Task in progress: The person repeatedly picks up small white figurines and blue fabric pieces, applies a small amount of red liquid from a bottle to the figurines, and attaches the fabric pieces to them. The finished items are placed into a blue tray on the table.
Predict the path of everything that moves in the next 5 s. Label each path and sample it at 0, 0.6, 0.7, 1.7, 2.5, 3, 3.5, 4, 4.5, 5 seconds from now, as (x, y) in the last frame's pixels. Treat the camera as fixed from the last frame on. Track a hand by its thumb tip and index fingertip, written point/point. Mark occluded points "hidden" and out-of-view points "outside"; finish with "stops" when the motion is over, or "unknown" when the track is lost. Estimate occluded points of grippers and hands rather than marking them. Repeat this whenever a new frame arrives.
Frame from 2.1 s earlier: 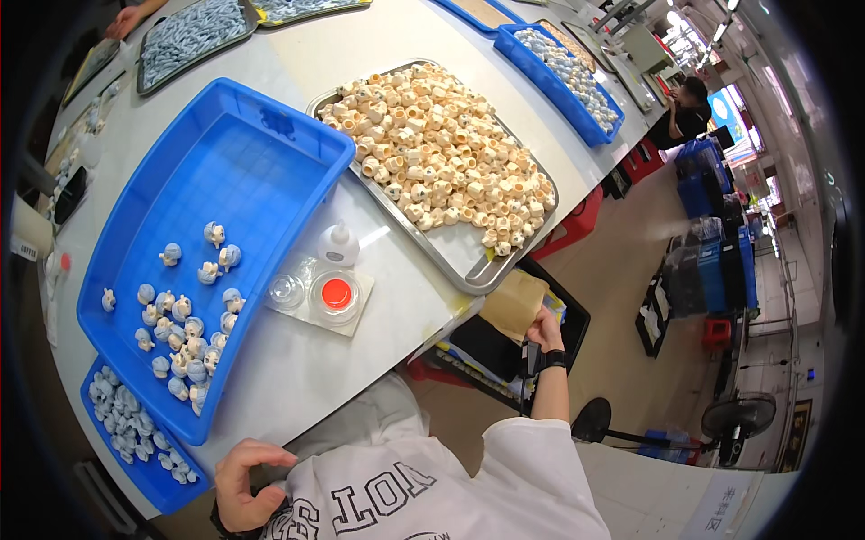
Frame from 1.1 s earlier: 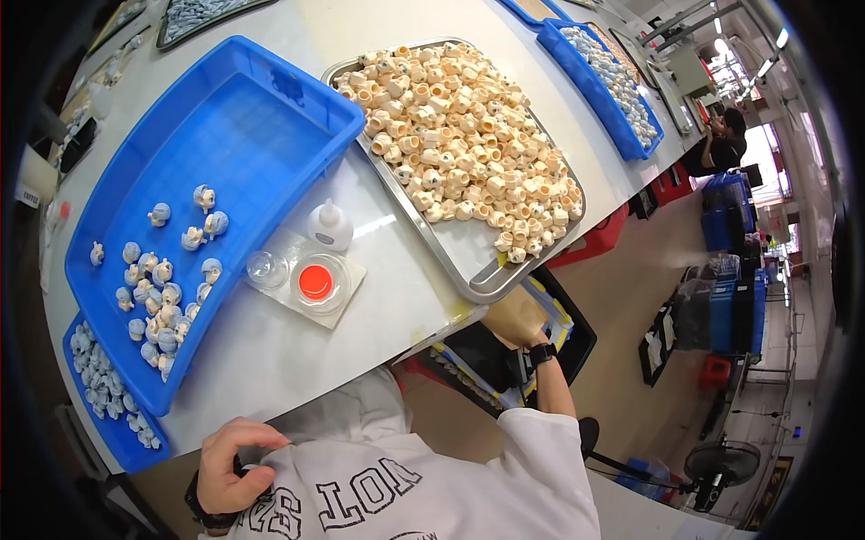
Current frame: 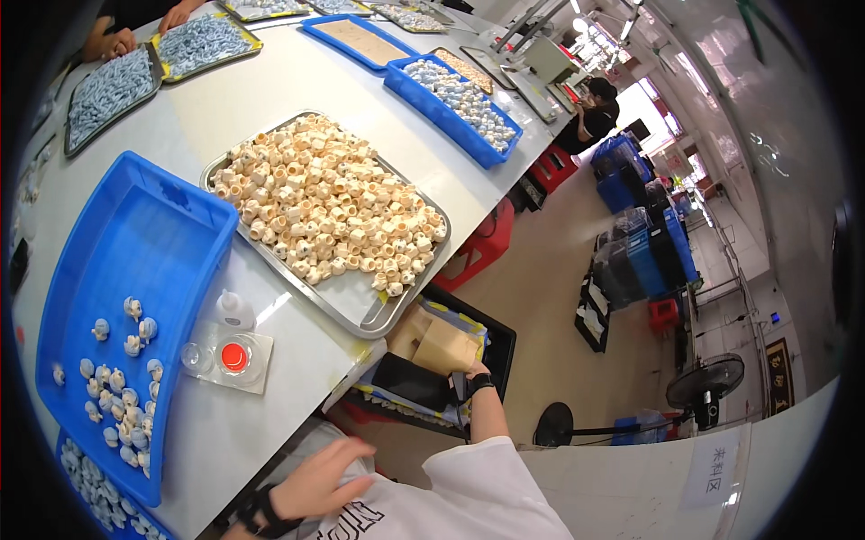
brown paper bag: (445, 347) (422, 342) stops
small dark red snack packet: hidden hidden hidden (370, 425) (380, 424) (380, 441) (366, 432) (369, 422) (373, 426) (403, 407)
left hand: (372, 485)/(371, 453) (392, 369)/(378, 347) (391, 368)/(377, 346) (366, 445)/(353, 434) (377, 443)/(361, 438) (379, 459)/(363, 455) (376, 443)/(365, 440) (368, 428)/(372, 424) (372, 429)/(370, 432) (358, 415)/(361, 418)
right hand: (453, 349)/(450, 344) (436, 356)/(432, 351) (444, 358)/(439, 355) (360, 446)/(369, 443) (367, 431)/(377, 432) (373, 453)/(381, 445) (370, 440)/(381, 435) (377, 424)/(380, 434) (385, 423)/(389, 432) (409, 402)/(405, 414)

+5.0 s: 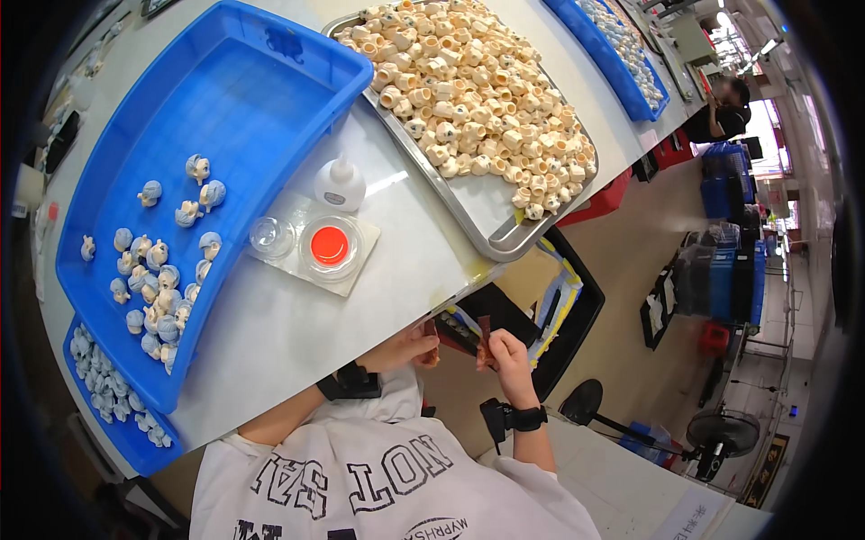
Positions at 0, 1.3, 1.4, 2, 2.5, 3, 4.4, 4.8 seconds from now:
left hand: (437, 337)/(437, 341) (474, 351)/(468, 350) (471, 360)/(467, 360) (446, 365)/(449, 354) (404, 432)/(414, 405) (348, 457)/(362, 427) (341, 450)/(350, 416) (277, 487)/(281, 460)
right hand: (493, 337)/(483, 348) (498, 339)/(491, 333) (499, 347)/(490, 343) outside unknown

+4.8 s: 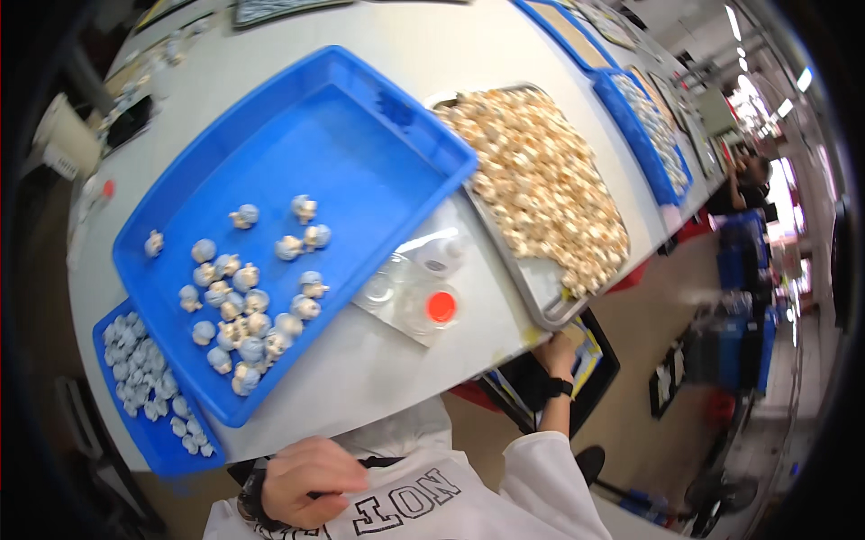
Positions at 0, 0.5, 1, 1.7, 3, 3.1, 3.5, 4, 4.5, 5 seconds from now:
handful of light blue hair pieces: (191, 435) (191, 435) (191, 435) (201, 439) (182, 432) (179, 432) (195, 445) (228, 468) (255, 445) (266, 425)
left hand: (353, 504)/(360, 481) (212, 459)/(141, 427) (219, 435)/(156, 403) (232, 445)/(192, 425) (196, 428)/(184, 413) (191, 426)/(181, 413) (172, 431)/(159, 416) (223, 485)/(233, 450) (251, 452)/(263, 419) (288, 450)/(281, 407)
right hand: (543, 335)/(548, 337) (550, 365)/(546, 375) (472, 407)/(479, 393) (453, 405)/(461, 396) unknown

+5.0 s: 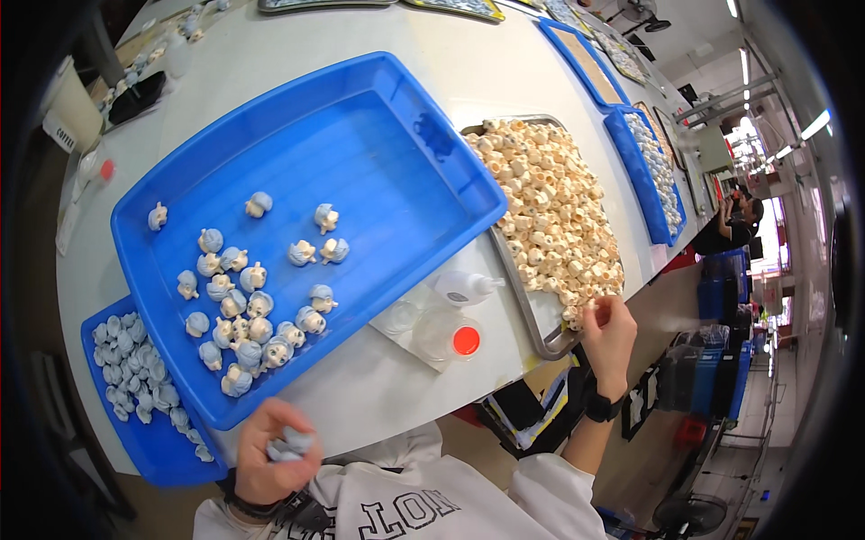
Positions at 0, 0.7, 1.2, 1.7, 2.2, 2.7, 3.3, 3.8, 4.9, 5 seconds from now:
handful of light blue hair pieces: (286, 445) (331, 459) (335, 460) (337, 474) (328, 461) (327, 461) (329, 462) (334, 446) hidden hidden
cream figurine head: (599, 309) (410, 481) (384, 479) (390, 474) (484, 348) (471, 345) (483, 345) (480, 345) (368, 443) (366, 444)
light blue hair piece: hidden (363, 448) (369, 452) (378, 464) (345, 430) (344, 432) (345, 426) (367, 439) (375, 452) (375, 452)
left hand: (309, 470)/(299, 427) (367, 472)/(384, 440) (368, 461)/(384, 431) (372, 481)/(383, 442) (315, 427)/(354, 414) (318, 430)/(355, 418) (321, 430)/(354, 408) (347, 446)/(378, 423) (362, 441)/(377, 399) (358, 439)/(371, 394)
right hand: (590, 307)/(600, 303) (416, 486)/(410, 464) (384, 486)/(385, 470) (392, 480)/(397, 461) (491, 361)/(495, 330) (480, 358)/(481, 331) (490, 360)/(497, 332) (489, 358)/(491, 327) (382, 466)/(369, 428) (380, 467)/(367, 427)

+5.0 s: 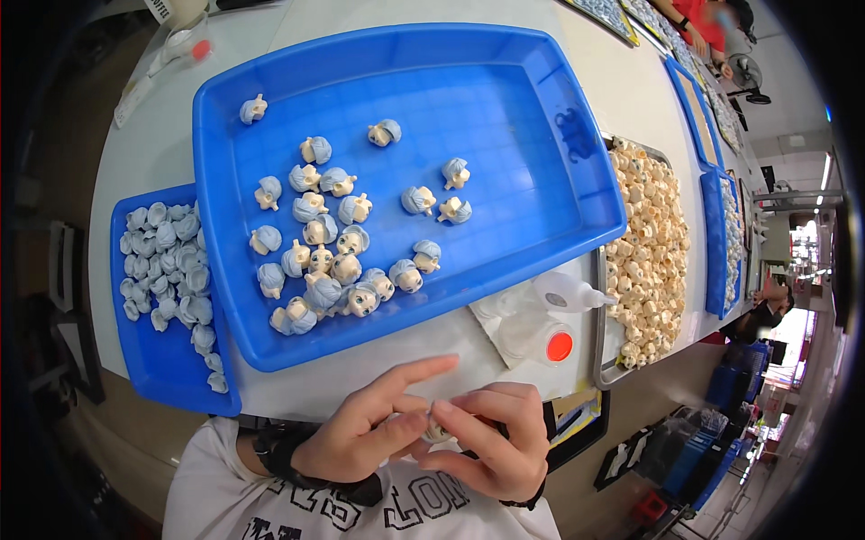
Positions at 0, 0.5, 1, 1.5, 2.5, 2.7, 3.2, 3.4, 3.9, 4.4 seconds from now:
handful of light blue hair pieces: hidden hidden (311, 446) (356, 454) (377, 431) (381, 430) (379, 444) (377, 441) (383, 434) (384, 439)
cream figurine head: (437, 428) (410, 429) (338, 307) stops
light blue hair piece: (427, 435) (401, 438) (332, 298) stops
cream figurine head: hidden hidden hidden (629, 352) (461, 423) (457, 419) (453, 420) (451, 427) (427, 438) (446, 441)
light blue hair piece: hidden hidden hidden (374, 430) (397, 434) (402, 431) (402, 445) (400, 442) (405, 436) (425, 439)
left hand: (427, 421)/(444, 373) (377, 434)/(393, 356) (314, 462)/(354, 435) (365, 424)/(393, 438) (430, 465)/(426, 412) (432, 463)/(434, 407) (434, 477)/(448, 400) (434, 472)/(441, 408) (425, 464)/(417, 416) (420, 467)/(423, 418)
right hand: (427, 452)/(442, 410) (386, 451)/(412, 395) (508, 440)/(524, 411) (622, 358)/(634, 347) (466, 438)/(439, 428) (455, 433)/(425, 419) (440, 434)/(452, 421) (440, 437)/(460, 426) (429, 449)/(422, 441) (430, 452)/(447, 426)

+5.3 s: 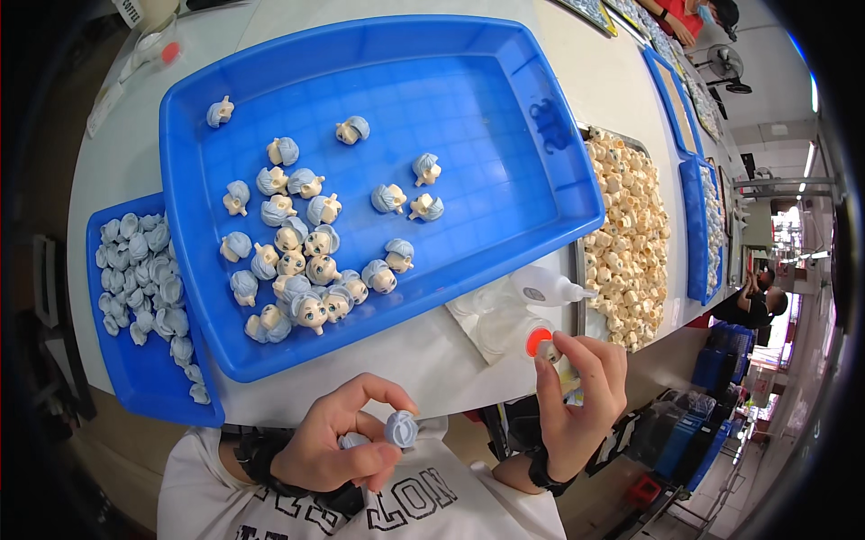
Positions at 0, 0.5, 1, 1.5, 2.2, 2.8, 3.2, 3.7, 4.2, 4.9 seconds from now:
handful of light blue hair pieces: (354, 441) (353, 438) (356, 439) (361, 440) (363, 443) (366, 449) (362, 441) (357, 430) (346, 430) (310, 467)
cream figurine head: (549, 351) (543, 348) (549, 350) (546, 348) (555, 384) (451, 447) (440, 446) (421, 432) (409, 432) (257, 293)
light blue hair piece: (400, 429) (399, 433) (409, 431) (416, 431) (425, 429) (432, 441) (425, 441) (407, 427) (393, 426) (265, 300)
left hand: (392, 453)/(408, 408) (391, 455)/(400, 409) (396, 448)/(417, 408) (397, 453)/(425, 410) (410, 449)/(428, 402) (422, 459)/(435, 416) (416, 458)/(425, 416) (404, 438)/(404, 434) (388, 432)/(383, 439) (268, 490)/(318, 454)
right hand: (544, 365)/(562, 339) (536, 360)/(559, 340) (540, 361)/(564, 340) (539, 362)/(560, 333) (535, 397)/(563, 376) (441, 453)/(461, 432) (416, 463)/(439, 423) (398, 433)/(412, 399) (381, 436)/(397, 403) (444, 407)/(452, 369)

